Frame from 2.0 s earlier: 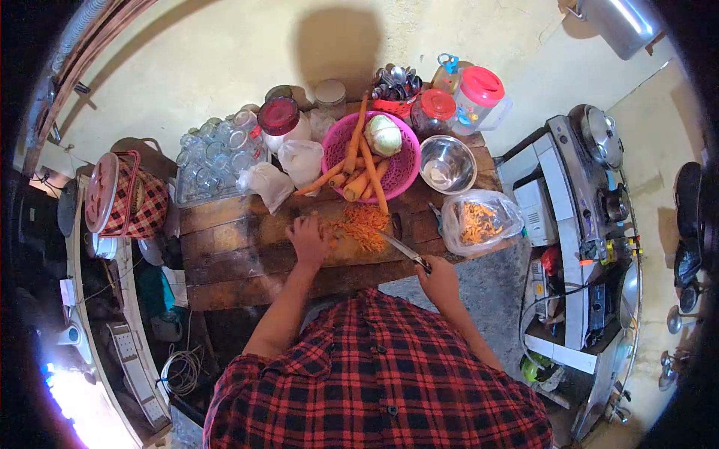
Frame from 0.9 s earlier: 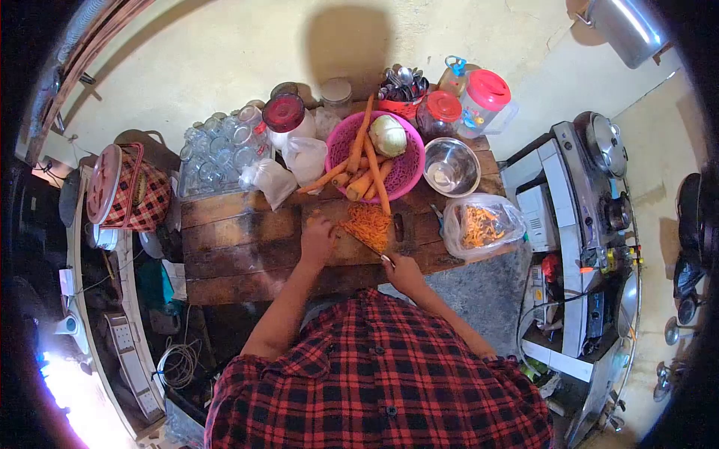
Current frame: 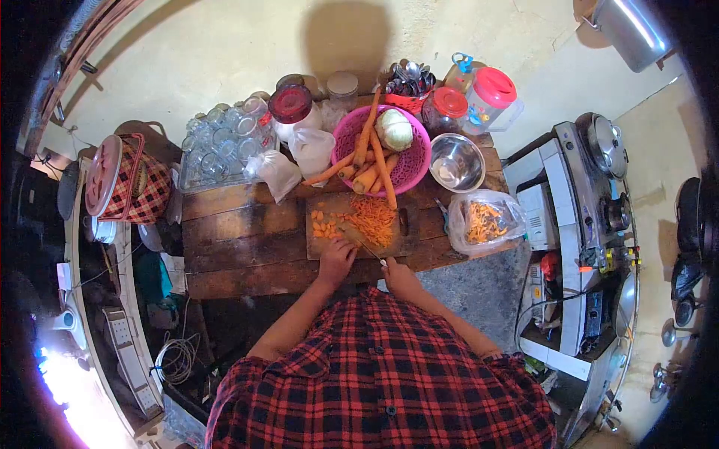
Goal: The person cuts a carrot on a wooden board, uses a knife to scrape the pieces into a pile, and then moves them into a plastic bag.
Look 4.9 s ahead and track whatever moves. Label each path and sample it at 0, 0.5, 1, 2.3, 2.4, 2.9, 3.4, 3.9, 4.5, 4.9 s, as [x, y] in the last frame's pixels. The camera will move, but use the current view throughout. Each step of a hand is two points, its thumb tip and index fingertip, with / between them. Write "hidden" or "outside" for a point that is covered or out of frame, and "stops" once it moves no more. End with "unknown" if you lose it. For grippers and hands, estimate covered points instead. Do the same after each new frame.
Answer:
left hand: [354, 250]/[352, 246] [356, 250]/[355, 247] [355, 250]/[353, 247] [353, 256]/[352, 251] [351, 256]/[351, 252] [352, 258]/[352, 250] [351, 258]/[351, 250] [361, 261]/[358, 248] [345, 223]/[342, 216] [353, 243]/[351, 239]
right hand: [384, 267]/[390, 265] [375, 260]/[384, 257] [371, 259]/[379, 255] [371, 263]/[380, 257] [370, 262]/[378, 254] [368, 259]/[376, 255] [365, 261]/[374, 259] [374, 258]/[383, 256] [384, 262]/[393, 262] [386, 262]/[396, 261]

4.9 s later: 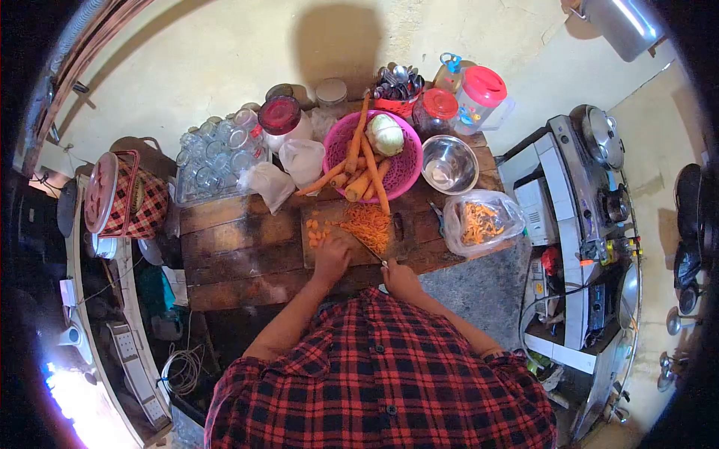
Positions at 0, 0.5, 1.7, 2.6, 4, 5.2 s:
right hand: [382, 268]/[392, 266] [379, 273]/[388, 270] [370, 270]/[378, 266] [369, 271]/[377, 267] [382, 261]/[390, 258] [376, 272]/[384, 270]

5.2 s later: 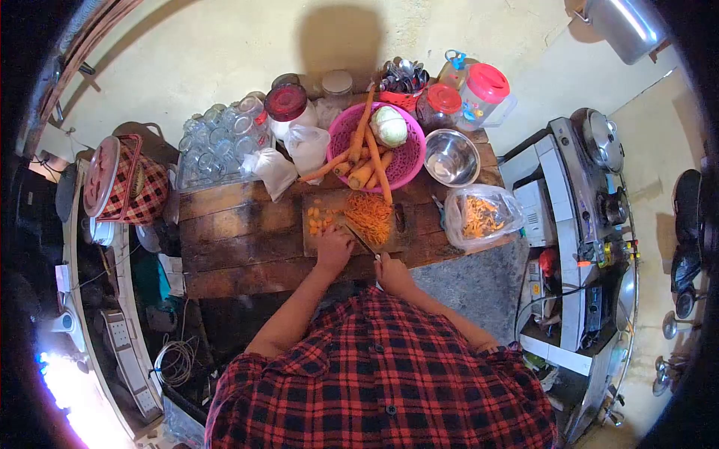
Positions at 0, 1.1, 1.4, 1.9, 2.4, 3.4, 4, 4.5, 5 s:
right hand: [376, 261]/[384, 260] [364, 256]/[373, 250] [364, 257]/[372, 254] [363, 256]/[372, 255] [375, 250]/[384, 248] [377, 256]/[386, 253] [378, 262]/[387, 262] [370, 263]/[379, 260] [367, 261]/[376, 256]

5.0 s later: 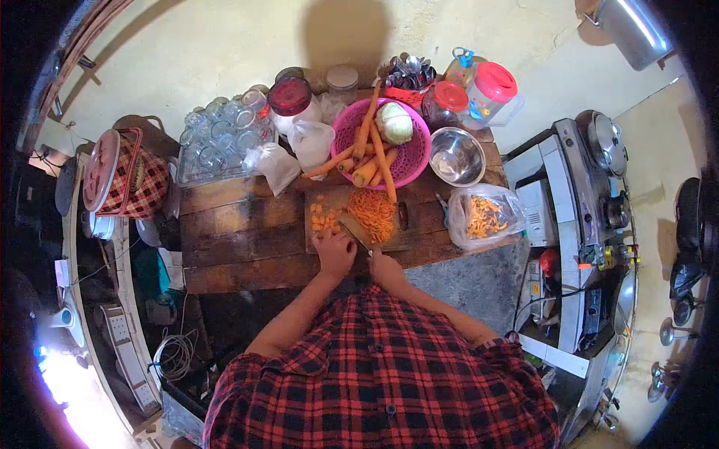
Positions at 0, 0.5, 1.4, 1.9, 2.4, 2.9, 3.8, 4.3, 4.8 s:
kitchen knife with black handle: [359, 237] [358, 237] [375, 230] [376, 238] [364, 242] [373, 234] [365, 236] [371, 234] [370, 240]
left hand: [355, 244]/[350, 241] [354, 245]/[350, 242] [357, 224]/[353, 216] [344, 216]/[340, 210] [355, 245]/[353, 240] [362, 236]/[361, 230] [315, 229]/[314, 221] [355, 237]/[356, 227] [353, 242]/[351, 235]
right hand: [370, 259]/[379, 255] [368, 260]/[376, 255] [383, 247]/[391, 247] [384, 255]/[392, 254] [374, 261]/[382, 260] [379, 253]/[387, 249] [378, 253]/[386, 250] [382, 253]/[390, 250] [382, 257]/[390, 258]

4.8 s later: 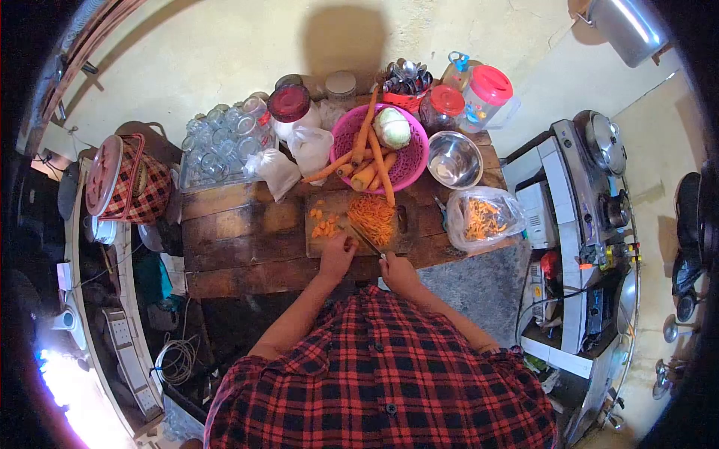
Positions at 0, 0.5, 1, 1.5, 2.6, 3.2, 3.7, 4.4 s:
kitchen knife with black handle: [370, 244] [365, 247] [362, 244] [359, 242] [355, 238] [366, 242] stops
left hand: [353, 245]/[350, 239] [353, 246]/[352, 242] [353, 252]/[353, 245] [350, 254]/[353, 243] [350, 260]/[352, 248] [321, 237]/[317, 228] [360, 248]/[357, 240] [359, 249]/[358, 243]
right hand: [381, 260]/[390, 261] [378, 266]/[387, 265] [373, 265]/[381, 261] [371, 264]/[379, 260] [363, 256]/[372, 254] [380, 259]/[389, 256] [381, 256]/[389, 254] [376, 265]/[385, 261]

